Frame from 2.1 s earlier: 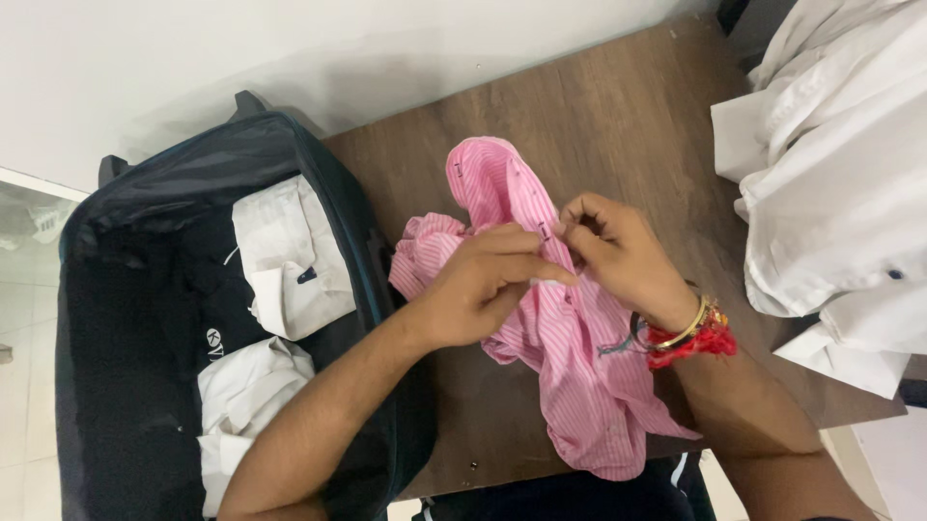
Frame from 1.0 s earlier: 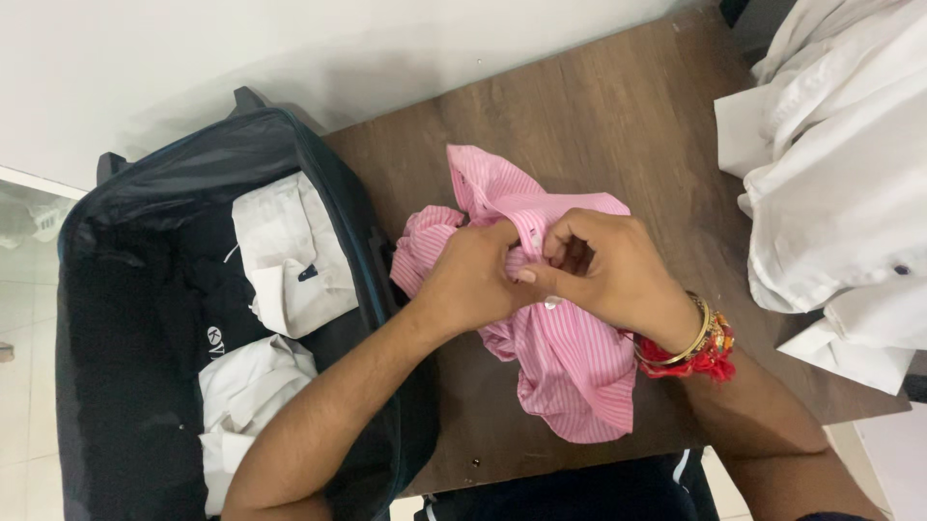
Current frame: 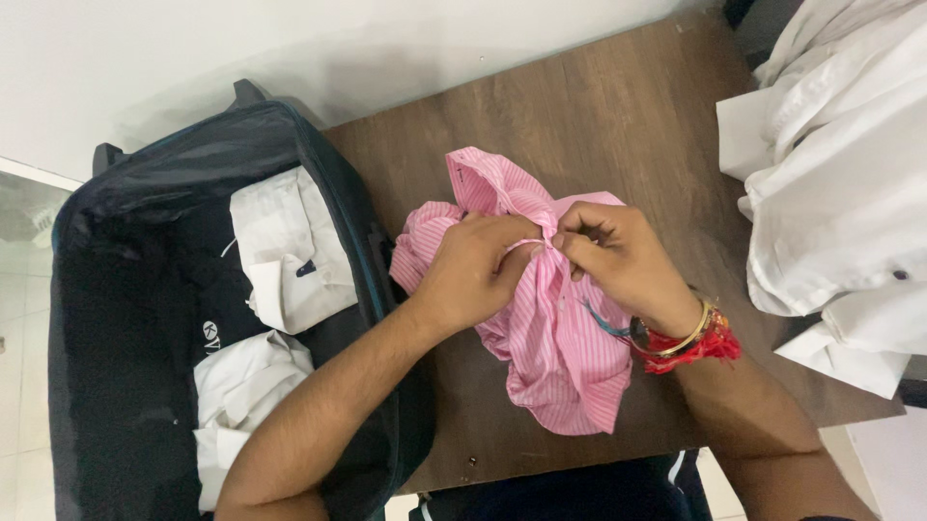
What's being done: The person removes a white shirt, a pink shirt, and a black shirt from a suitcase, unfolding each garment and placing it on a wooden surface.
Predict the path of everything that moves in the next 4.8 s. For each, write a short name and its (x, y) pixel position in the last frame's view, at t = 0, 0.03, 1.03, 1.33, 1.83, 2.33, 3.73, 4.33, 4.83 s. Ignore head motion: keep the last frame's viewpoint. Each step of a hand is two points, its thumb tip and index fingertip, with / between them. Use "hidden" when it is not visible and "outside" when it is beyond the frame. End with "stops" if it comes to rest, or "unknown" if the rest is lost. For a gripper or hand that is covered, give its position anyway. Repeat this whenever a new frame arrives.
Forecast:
pink striped shirt: (539, 294) (539, 294) (532, 288) (532, 285) (533, 286) (527, 285) (523, 279) (529, 286) (535, 294)
left hand: (537, 251)/(538, 240) (536, 251)/(539, 239) (551, 272)/(527, 258) (538, 247)/(520, 244) (526, 250)/(539, 233) (523, 242)/(530, 231) (522, 231)/(522, 223) (530, 254)/(529, 235) (518, 287)/(534, 276)
right hand: (559, 239)/(559, 249) (557, 240)/(558, 250) (573, 207)/(568, 210) (550, 250)/(551, 253) (568, 239)/(572, 247) (546, 247)/(566, 253) (545, 235)/(546, 245) (563, 230)/(558, 253) (540, 239)/(523, 240)

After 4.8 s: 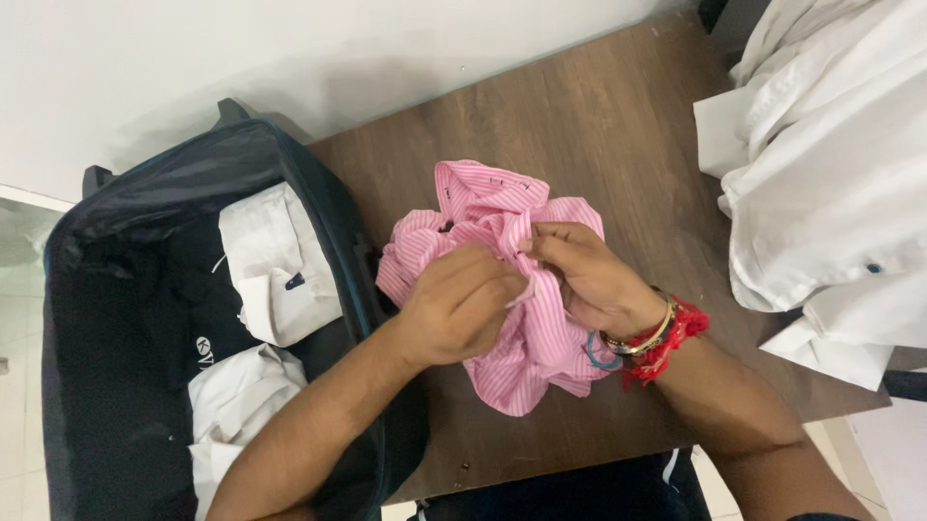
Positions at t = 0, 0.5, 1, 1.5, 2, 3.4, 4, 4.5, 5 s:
pink striped shirt: (521, 297) (603, 320) (569, 318) (594, 285) (589, 291) (597, 77) (789, 324) (919, 343) outside
left hand: (504, 290)/(517, 279) (513, 371)/(537, 356) (496, 270)/(476, 211) (455, 316)/(455, 230) (512, 196)/(479, 192) outside (699, 106)/(824, 111) outside outside
right hand: (527, 242)/(511, 243) (910, 321)/(872, 352) (549, 227)/(572, 171) (843, 206)/(845, 196) (709, 209)/(736, 187) outside outside outside outside

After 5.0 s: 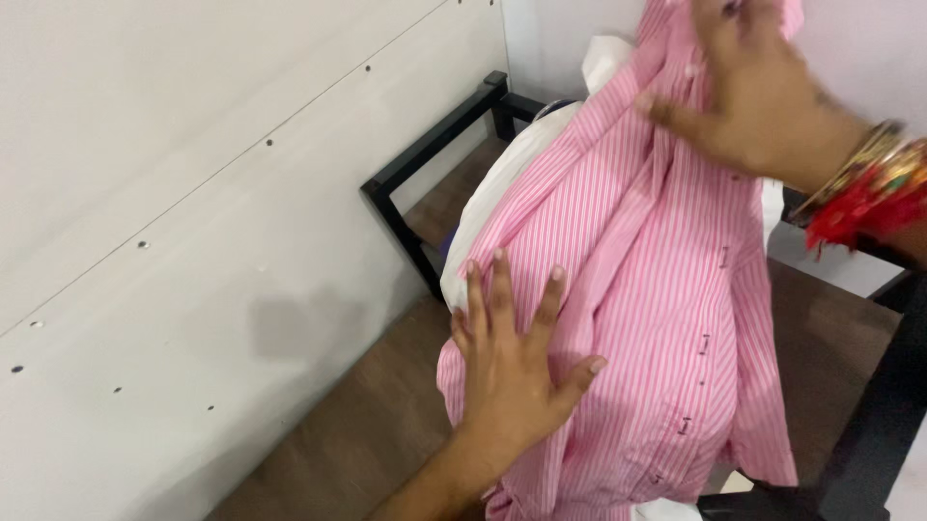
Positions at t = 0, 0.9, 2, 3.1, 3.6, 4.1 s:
pink striped shirt: (637, 289) (644, 288) (511, 437) stops
white shirt with dark label: hidden hidden outside (346, 510) outside outside
left hand: (602, 357)/(555, 268) (554, 443)/(515, 349) outside outside outside outside
right hand: (649, 107)/(688, 16) (554, 384)/(551, 358) outside (279, 451)/(272, 414) (252, 503)/(254, 455) (328, 510)/(332, 509)

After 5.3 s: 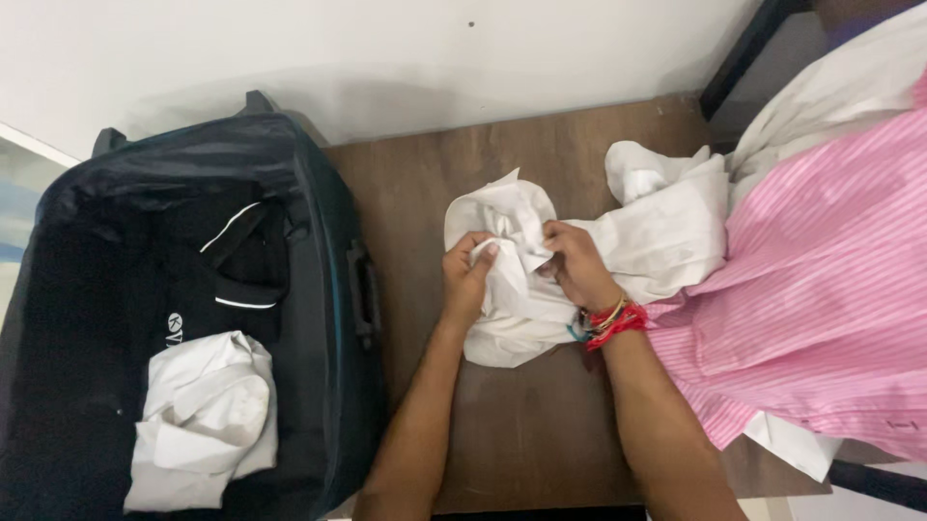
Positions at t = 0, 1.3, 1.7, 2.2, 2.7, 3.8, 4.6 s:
white shirt with dark label: (558, 268) (539, 274) (529, 274) (529, 273) (525, 274) (515, 270) (501, 282)
left hand: (498, 249)/(500, 244) (502, 252)/(501, 254) (490, 253)/(500, 253) (515, 266)/(509, 255) (504, 257)/(506, 256) (460, 252)/(467, 242) (513, 257)/(507, 259)
right hand: (550, 242)/(542, 240) (512, 253)/(525, 252) (571, 207)/(560, 221) (540, 225)/(531, 213) (518, 248)/(527, 244) (572, 212)/(567, 220) (519, 271)/(526, 251)

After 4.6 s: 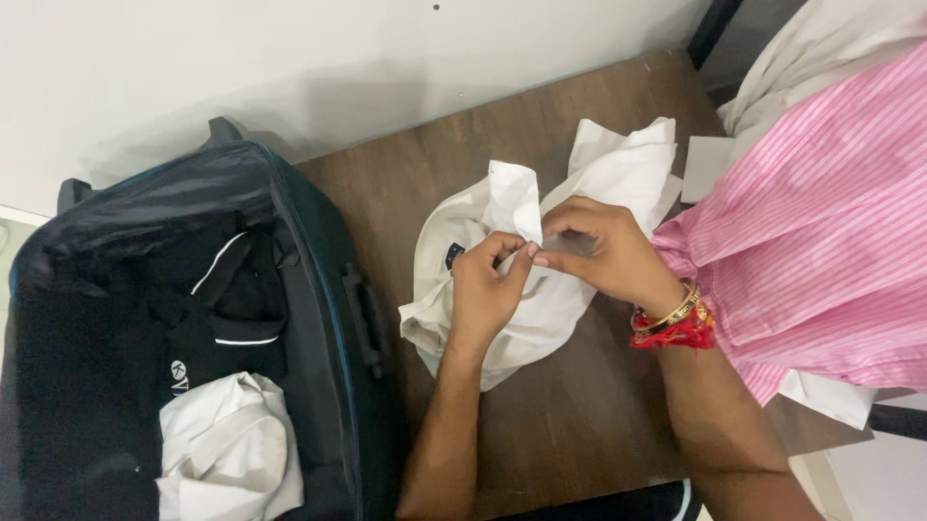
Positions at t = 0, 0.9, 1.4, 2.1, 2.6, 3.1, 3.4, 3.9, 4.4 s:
white shirt with dark label: (521, 275) (513, 267) (505, 268) (500, 267) stops
left hand: (532, 247)/(525, 249) (477, 242)/(472, 219) (540, 256)/(538, 257) (526, 245)/(527, 246) (516, 247)/(522, 241) (552, 267)/(548, 230) (547, 253)/(543, 253) (537, 248)/(537, 246) (537, 250)/(538, 251)
right hand: (541, 262)/(547, 240) (593, 197)/(583, 202) (564, 220)/(553, 195) (538, 254)/(544, 235) (583, 198)/(580, 213) (571, 208)/(566, 213) (569, 212)/(567, 213) (551, 244)/(550, 239) (552, 248)/(555, 244)

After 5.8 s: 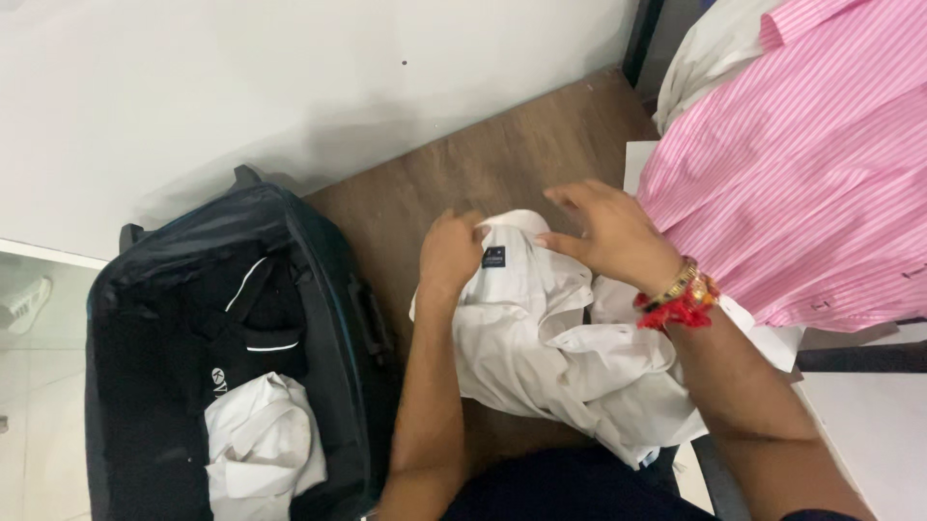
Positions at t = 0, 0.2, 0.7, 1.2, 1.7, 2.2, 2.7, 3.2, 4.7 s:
white shirt with dark label: (550, 333) (565, 300) (570, 254) (466, 124) (508, 209) (519, 311) (639, 348) outside hidden
left hand: (485, 229)/(479, 224) (484, 134)/(475, 131) (361, 126)/(353, 113) unknown
right hand: (538, 242)/(550, 193) (517, 199)/(530, 161) (594, 136)/(608, 97) (670, 94)/(672, 53) (729, 48)/(722, 18) (636, 392)/(616, 371) (729, 319)/(705, 250) outside (343, 378)/(339, 352)

